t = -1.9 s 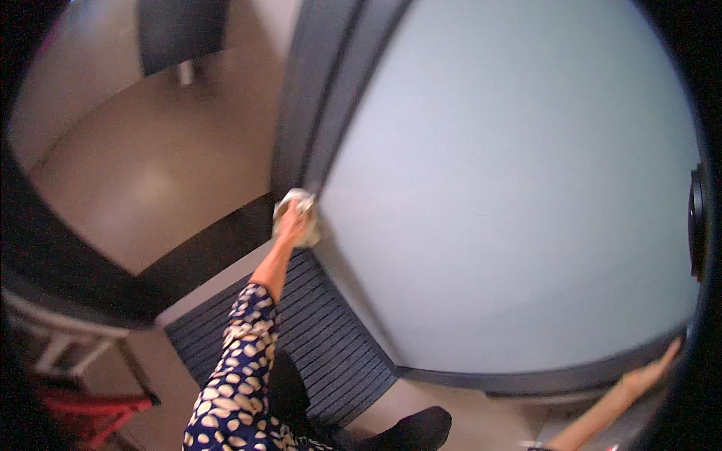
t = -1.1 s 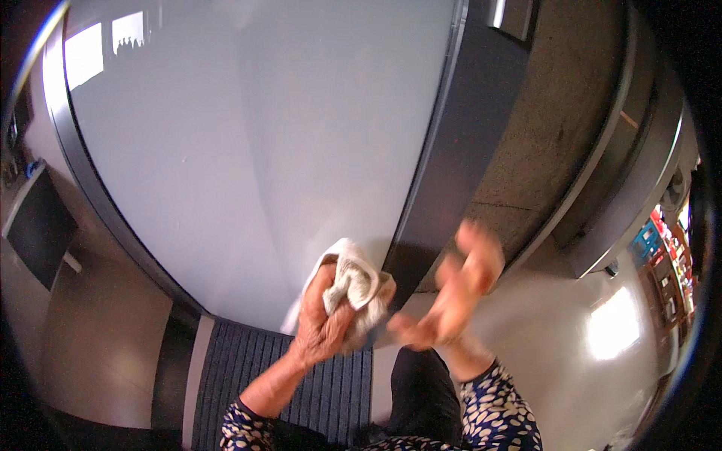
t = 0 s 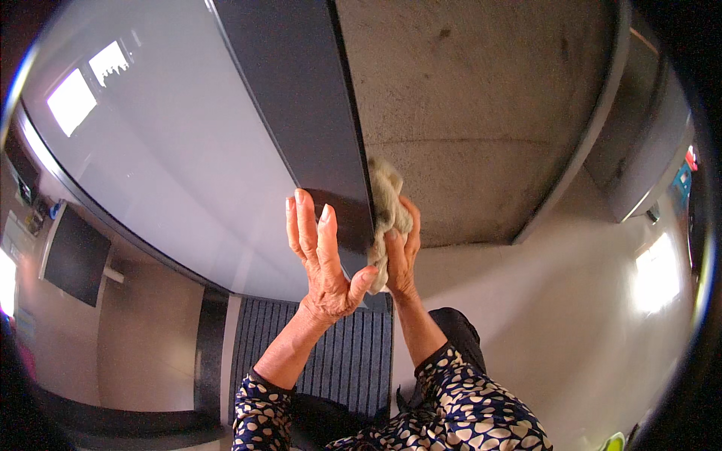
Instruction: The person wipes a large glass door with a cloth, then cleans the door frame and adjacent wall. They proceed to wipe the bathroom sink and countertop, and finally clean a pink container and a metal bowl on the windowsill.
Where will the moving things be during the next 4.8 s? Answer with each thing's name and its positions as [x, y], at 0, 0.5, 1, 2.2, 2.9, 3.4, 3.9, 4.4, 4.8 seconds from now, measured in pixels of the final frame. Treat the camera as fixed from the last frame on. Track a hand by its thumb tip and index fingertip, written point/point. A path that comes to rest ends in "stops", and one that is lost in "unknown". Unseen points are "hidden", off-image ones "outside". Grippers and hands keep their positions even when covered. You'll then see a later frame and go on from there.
off-white cleaning cloth: [386, 209] [354, 276] hidden hidden hidden hidden [16, 194] [81, 147] [17, 202]
frosted glass door with dark frame: [180, 147] [149, 155] [150, 151] [139, 98] [133, 46] [127, 55] [31, 151] [31, 193] [37, 169]
left hand: [379, 270]/[324, 205] [338, 253]/[290, 223] [303, 230]/[274, 206] [315, 238]/[270, 211] [284, 206]/[224, 193] [232, 201]/[177, 199] [70, 295]/[63, 308] [49, 320]/[47, 324] [38, 318]/[36, 320]
right hand: [389, 229]/[395, 199] [330, 228]/[322, 222] [265, 163]/[250, 161] [317, 176]/[299, 177] [287, 174]/[273, 180] [209, 173]/[201, 165] unknown

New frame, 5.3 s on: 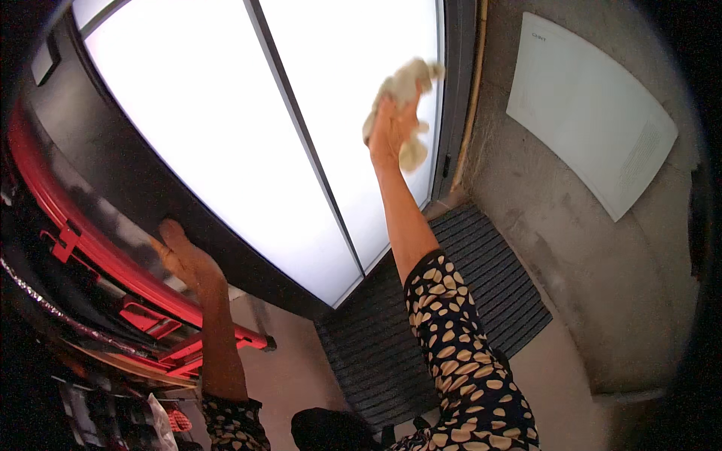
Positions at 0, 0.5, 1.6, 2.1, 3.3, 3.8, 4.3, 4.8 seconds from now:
off-white cleaning cloth: [402, 99] [325, 149] [305, 101] [436, 163] outside outside hidden outside
frosted glass door with dark frame: [282, 96] [291, 60] [258, 39] [280, 107] outside outside [265, 21] [235, 52]
left hand: [163, 222]/[162, 211] [167, 204]/[161, 191] [155, 224]/[158, 220] [139, 226]/[157, 218] [201, 246]/[192, 230] unknown
right hand: [383, 93]/[414, 83] [261, 186]/[297, 149] [257, 143]/[277, 97] [422, 159]/[434, 162] [242, 8]/outside outside unknown

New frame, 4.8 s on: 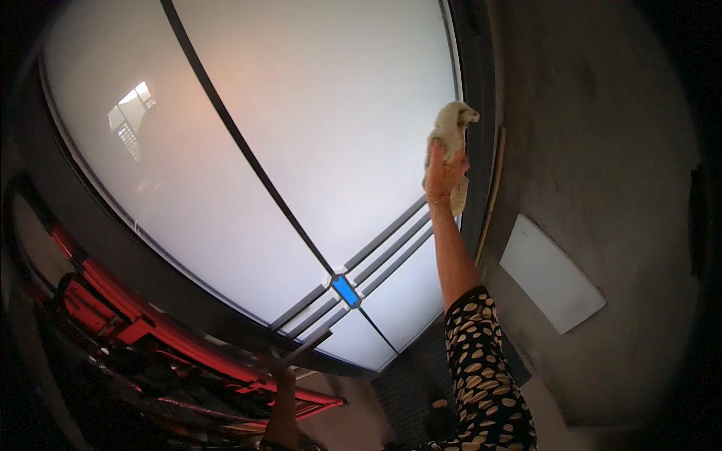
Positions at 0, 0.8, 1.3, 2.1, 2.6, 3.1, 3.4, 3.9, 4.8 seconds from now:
off-white cleaning cloth: [450, 135] [331, 175] [252, 94] [308, 350] [387, 374] [434, 400] [489, 371] hidden [558, 222]
frosted glass door with dark frame: [310, 237] [322, 237] [338, 245] [326, 240] [288, 256] [300, 216] [346, 188] [403, 209] [445, 130]
left hand: [271, 357]/[259, 347] [215, 318]/[210, 312] [222, 316]/[222, 301] [236, 342]/[241, 323] [299, 398]/[291, 367] [384, 412]/[341, 361] [457, 396]/[420, 359] [496, 376]/[477, 355] [521, 371]/[553, 342]
right hand: [432, 142]/[456, 130] [328, 206]/[331, 163] [248, 137]/[232, 98] [327, 371]/[316, 362] [387, 402]/[393, 373] [423, 408]/[440, 378] [479, 385]/[496, 366] unknown

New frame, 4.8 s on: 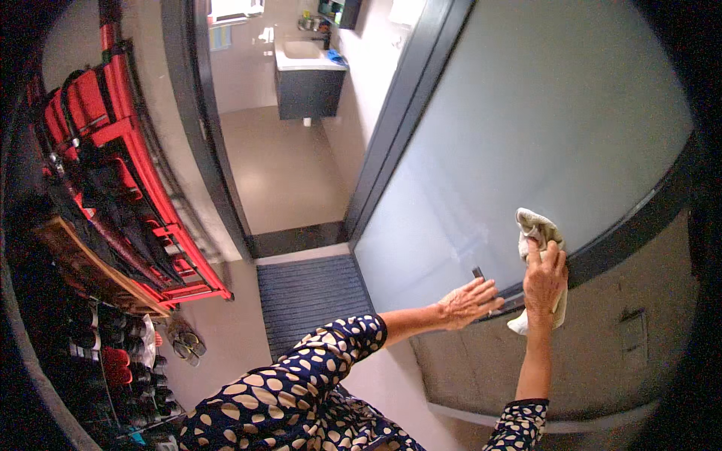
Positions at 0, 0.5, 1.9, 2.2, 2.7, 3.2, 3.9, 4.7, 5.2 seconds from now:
off-white cleaning cloth: [538, 239] [551, 202] [424, 131] [405, 196] [426, 220] [429, 149] [339, 181] [245, 132] [244, 151]
frosted glass door with dark frame: [508, 175] [420, 225] stops
left hand: [477, 312]/[501, 299] [401, 308]/[415, 291] [341, 274]/[342, 265] [343, 277]/[342, 270] [308, 266]/[309, 254] [254, 187]/[239, 171] [244, 103]/[222, 86] [239, 108]/[205, 92] [242, 97]/[214, 79]
right hand: [539, 259]/[538, 234] [544, 223]/[549, 199] [423, 147]/[418, 134] [406, 208]/[404, 201] [438, 228]/[432, 221] [439, 160]/[431, 145] [356, 185]/[349, 172] [243, 145]/[245, 136] [233, 167]/[237, 157]

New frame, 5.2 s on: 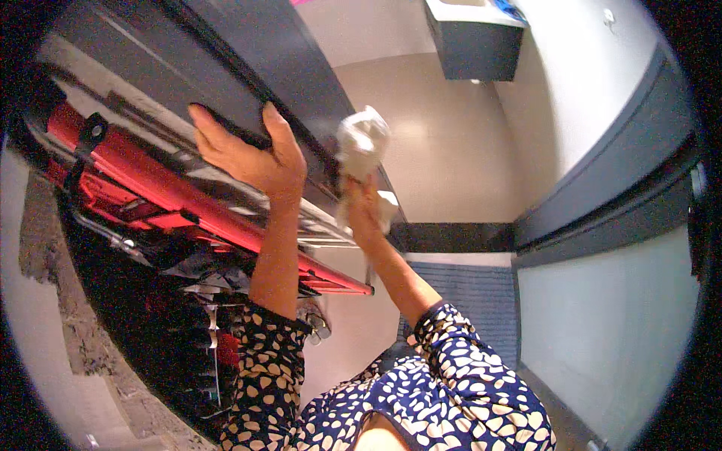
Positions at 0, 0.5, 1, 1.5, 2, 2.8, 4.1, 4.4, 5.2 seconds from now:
off-white cleaning cloth: [363, 152] [381, 189] [398, 162] [383, 174] [404, 242] [343, 101] [399, 157] [335, 126] [422, 237]
left hand: [274, 104]/[192, 110] [271, 103]/[176, 109] [238, 135]/[154, 150] [219, 187]/[157, 189] [246, 135]/[193, 122] [316, 137]/[251, 141] [316, 151]/[247, 145] [322, 161]/[247, 147] [292, 145]/[234, 148]
right hand: [346, 179]/[355, 162] [374, 199]/[375, 189] [376, 169]/[376, 164] [364, 192]/[367, 185] [400, 233]/[400, 232] [325, 151]/[325, 125] [379, 181]/[376, 174] [319, 185]/[316, 140] [419, 237]/[414, 224]

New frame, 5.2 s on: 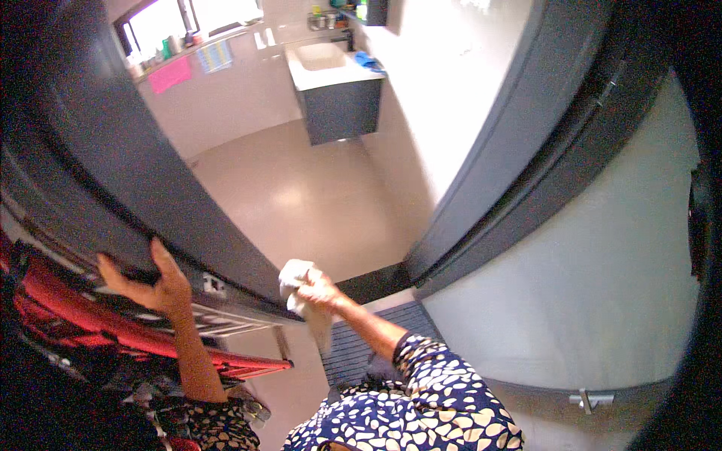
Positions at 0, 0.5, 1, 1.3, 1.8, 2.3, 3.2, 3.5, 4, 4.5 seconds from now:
off-white cleaning cloth: [300, 288] [548, 85] [505, 225] [524, 225] [522, 190] [478, 220] [475, 259] [483, 246] [212, 191] [243, 248]
left hand: [150, 239]/[101, 255] [150, 246]/[100, 264] [151, 314]/[102, 352] [179, 243]/[120, 265] [160, 260]/[105, 286] [107, 376]/[83, 419] [146, 348]/[99, 403] [164, 329]/[107, 390] [164, 316]/[109, 378] [178, 416]/outside
right hand: [297, 289]/[288, 279] [537, 101]/[537, 89] [494, 234]/[493, 223] [512, 234]/[513, 228] [520, 208]/[523, 192] [472, 223]/[473, 214] [474, 277]/[475, 277] [489, 266]/[485, 266] [267, 249]/[253, 214] [256, 251]/[251, 251]

